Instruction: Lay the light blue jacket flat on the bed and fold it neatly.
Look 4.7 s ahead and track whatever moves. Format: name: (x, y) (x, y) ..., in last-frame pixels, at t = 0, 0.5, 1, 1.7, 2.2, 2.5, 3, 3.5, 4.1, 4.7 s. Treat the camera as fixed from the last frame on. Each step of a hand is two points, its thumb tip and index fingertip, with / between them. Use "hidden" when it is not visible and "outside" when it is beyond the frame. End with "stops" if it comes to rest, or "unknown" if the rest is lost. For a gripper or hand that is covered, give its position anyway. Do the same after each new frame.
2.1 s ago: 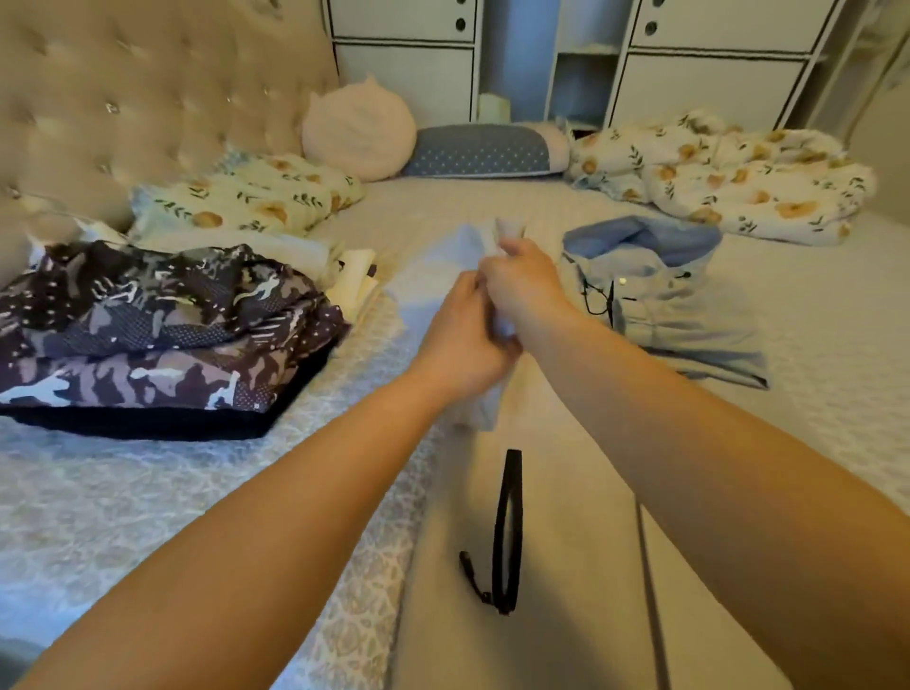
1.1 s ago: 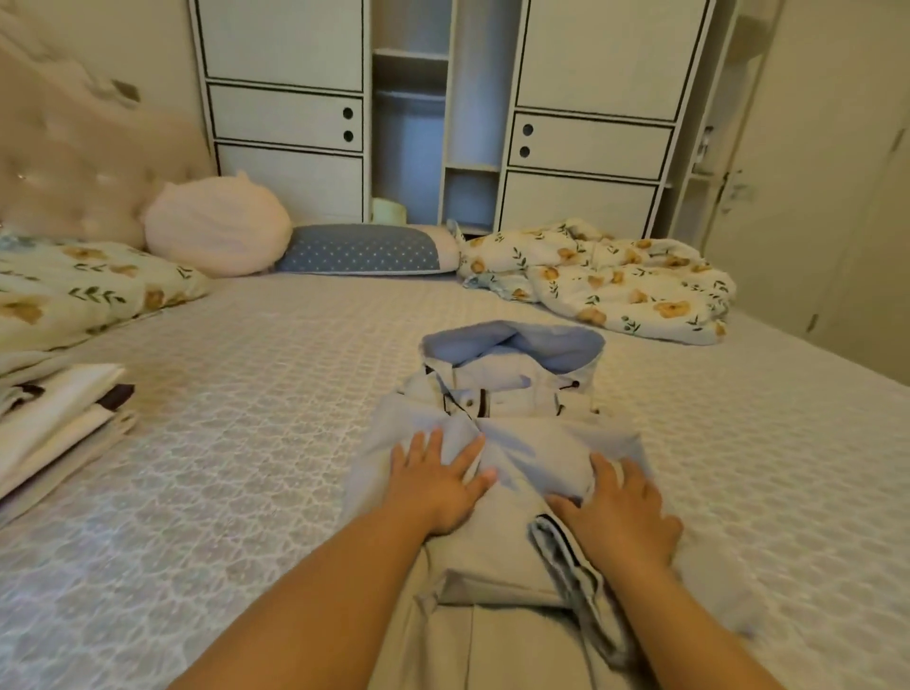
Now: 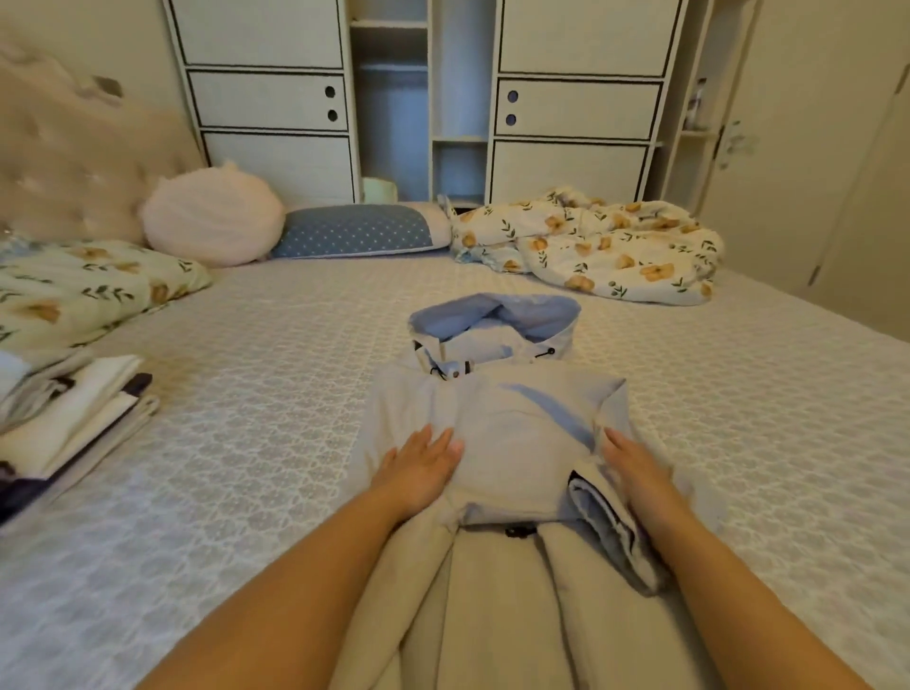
light blue hooded jacket: (512, 519) (487, 685) outside (504, 636) (503, 541) (493, 535) (452, 508) (481, 488) (491, 525) outside
left hand: (453, 448)/(448, 425) outside outside outside/(477, 611) (582, 461)/(565, 490) (372, 383)/(364, 380) (322, 457)/(311, 481) (534, 418)/(540, 410) (485, 476)/(483, 444) outside
right hand: (596, 440)/(586, 423) outside outside (638, 656)/(640, 585) (580, 484)/(584, 489) (511, 390)/(502, 372) (426, 483)/(453, 436) (548, 405)/(532, 392) (525, 502)/(547, 461) outside

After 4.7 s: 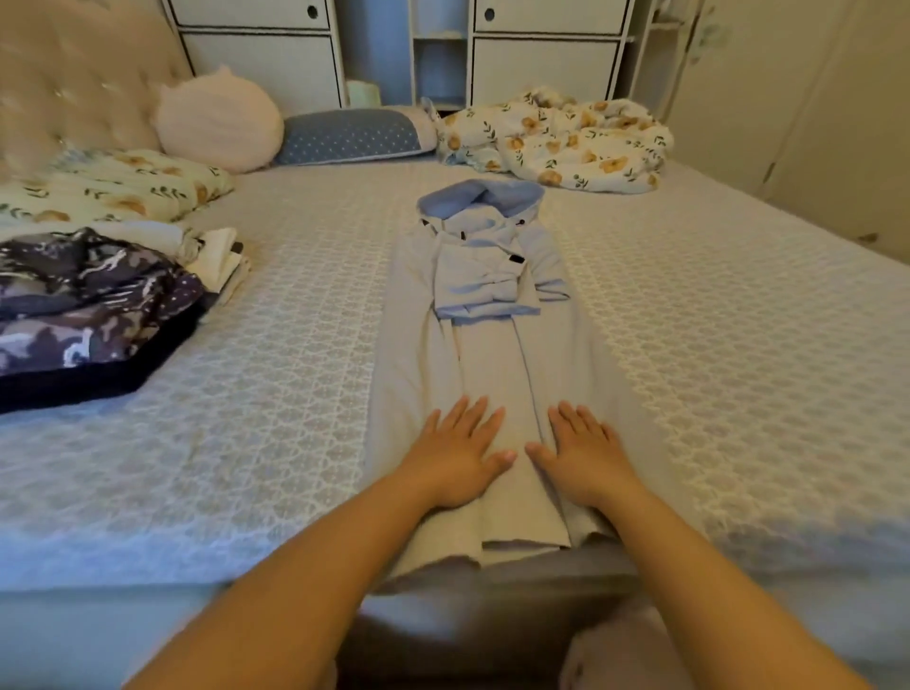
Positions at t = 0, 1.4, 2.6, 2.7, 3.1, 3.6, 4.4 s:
light blue hooded jacket: (491, 349) (488, 403) (497, 360) (496, 359) (487, 362) (488, 344) (492, 379)
left hand: (510, 449)/(499, 404) (337, 509)/(367, 512) (426, 352)/(430, 332) (465, 378)/(463, 344) (422, 435)/(397, 388) (381, 440)/(396, 424) (376, 308)/(364, 300)
right hand: (529, 438)/(550, 401) (660, 507)/(644, 497) (479, 422)/(479, 388) (476, 419)/(478, 385) (588, 413)/(594, 382) (610, 442)/(593, 419) (599, 292)/(605, 323)

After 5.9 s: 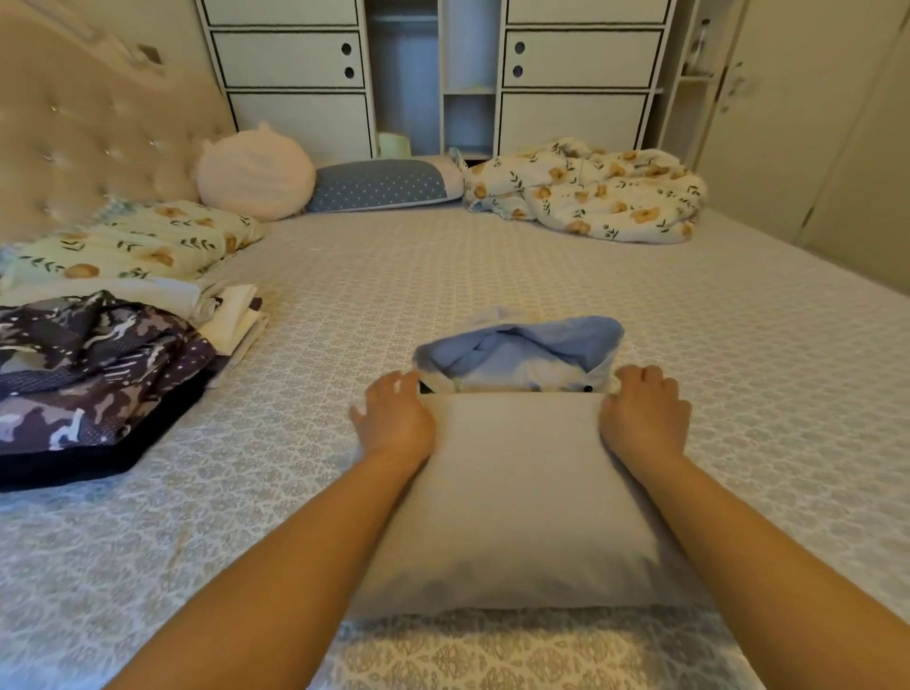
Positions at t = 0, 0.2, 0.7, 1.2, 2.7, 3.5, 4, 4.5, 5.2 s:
light blue hooded jacket: (519, 477) (517, 489) (517, 450) (514, 453) (511, 430) (514, 405) (543, 510) (521, 539) (535, 542)
left hand: (420, 399)/(418, 366) (478, 425)/(454, 395) (434, 357)/(443, 328) (422, 378)/(416, 378) (499, 371)/(481, 341) (485, 300)/(474, 308) (474, 427)/(510, 379) (568, 631)/(563, 525) (498, 499)/(494, 476)
right hand: (615, 391)/(622, 376) (573, 414)/(576, 404) (590, 351)/(611, 345) (626, 376)/(611, 326) (528, 373)/(534, 348) (574, 336)/(580, 340) (686, 420)/(663, 405) (662, 567)/(660, 571) (546, 518)/(534, 472)

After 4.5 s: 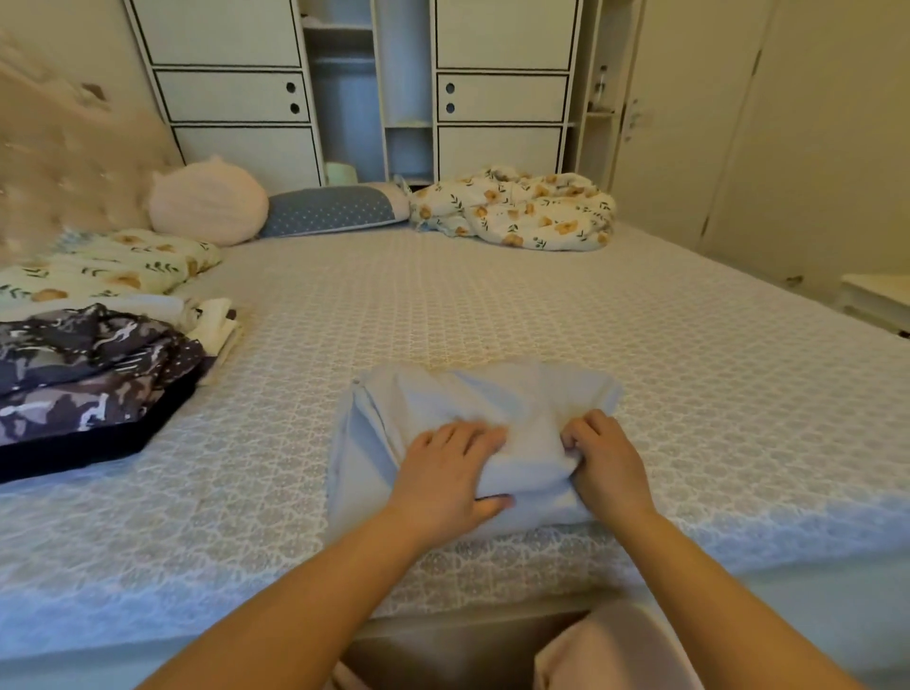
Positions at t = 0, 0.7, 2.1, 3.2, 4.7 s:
light blue hooded jacket: (476, 448) (486, 452) (482, 462) (476, 464) (369, 332)
left hand: (511, 493)/(504, 431) (457, 416)/(453, 407) (333, 441)/(350, 445) (380, 446)/(332, 462) (276, 314)/(263, 342)
right hand: (575, 456)/(573, 457) (494, 436)/(484, 409) (457, 438)/(471, 412) (556, 415)/(596, 441) (435, 296)/(453, 319)

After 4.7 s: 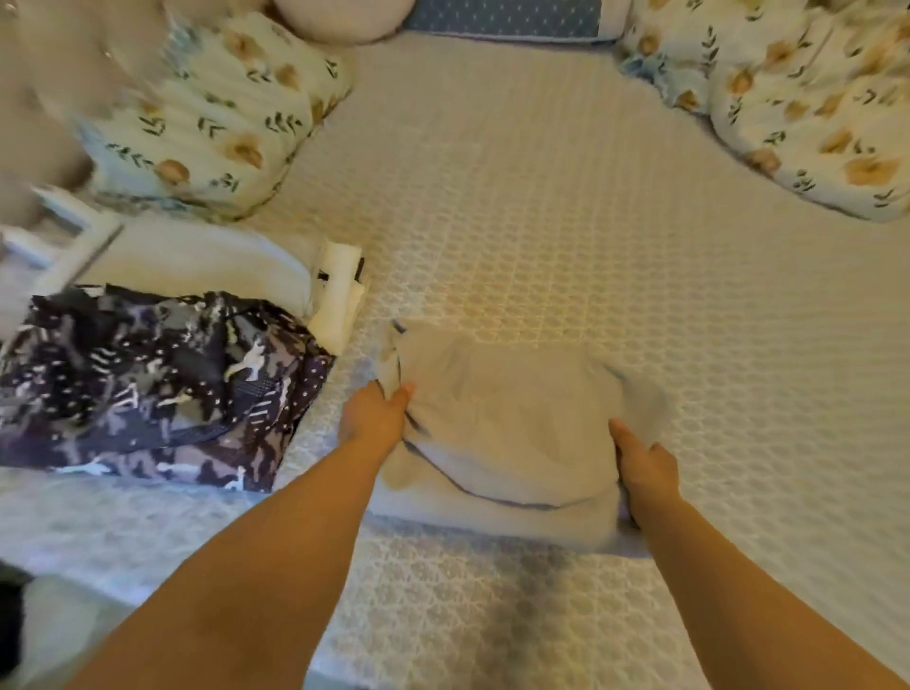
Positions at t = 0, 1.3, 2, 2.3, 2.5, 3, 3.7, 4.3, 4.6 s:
light blue hooded jacket: (509, 438) (157, 396) (131, 388) (141, 400) (135, 389) (121, 365) (129, 352) (490, 482) (676, 577)
purple camouflage garment: (159, 387) hidden (92, 289) (145, 307) (93, 291) hidden hidden hidden hidden
left hand: (406, 376)/(386, 387) (77, 362)/(37, 357) (61, 372)/(60, 379) (82, 388)/(78, 368) (46, 365)/(59, 370) (8, 314)/(11, 324) outside (369, 326)/(333, 333) (537, 417)/(473, 413)
right hand: (611, 421)/(618, 438) (212, 362)/(256, 385) (176, 358)/(224, 342) (189, 380)/(256, 360) (196, 368)/(254, 357) (219, 324)/(267, 354) (248, 334)/(307, 382) (715, 508)/(711, 547) outside/(901, 637)

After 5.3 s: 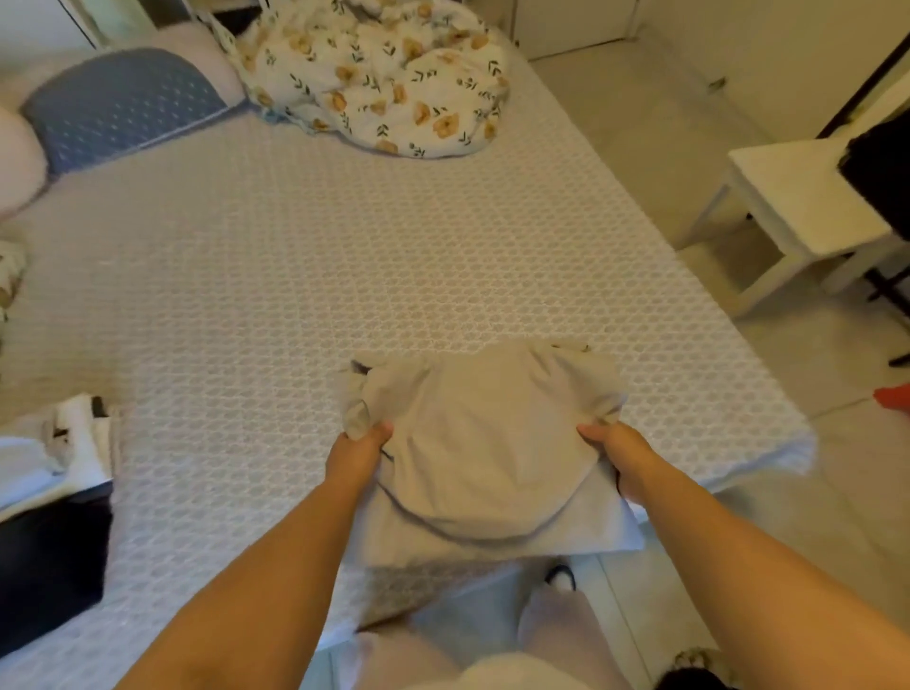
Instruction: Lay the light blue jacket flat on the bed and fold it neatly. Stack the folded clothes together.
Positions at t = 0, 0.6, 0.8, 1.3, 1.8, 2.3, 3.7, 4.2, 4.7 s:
light blue hooded jacket: (486, 452) (682, 401) (742, 384) (808, 372) (761, 357) (774, 353) (641, 403) hidden hidden
left hand: (392, 420)/(367, 425) (544, 397)/(515, 406) (591, 385)/(561, 394) (678, 391)/(649, 403) (652, 380)/(634, 379) (666, 386)/(622, 378) (335, 489)/(297, 454) (44, 644)/outside outside
right hand: (578, 426)/(579, 421) (721, 395)/(722, 396) (761, 387)/(756, 390) (823, 386)/(810, 382) (774, 367)/(773, 356) (789, 359)/(809, 338) (381, 469)/(374, 430) (113, 571)/(111, 524) outside

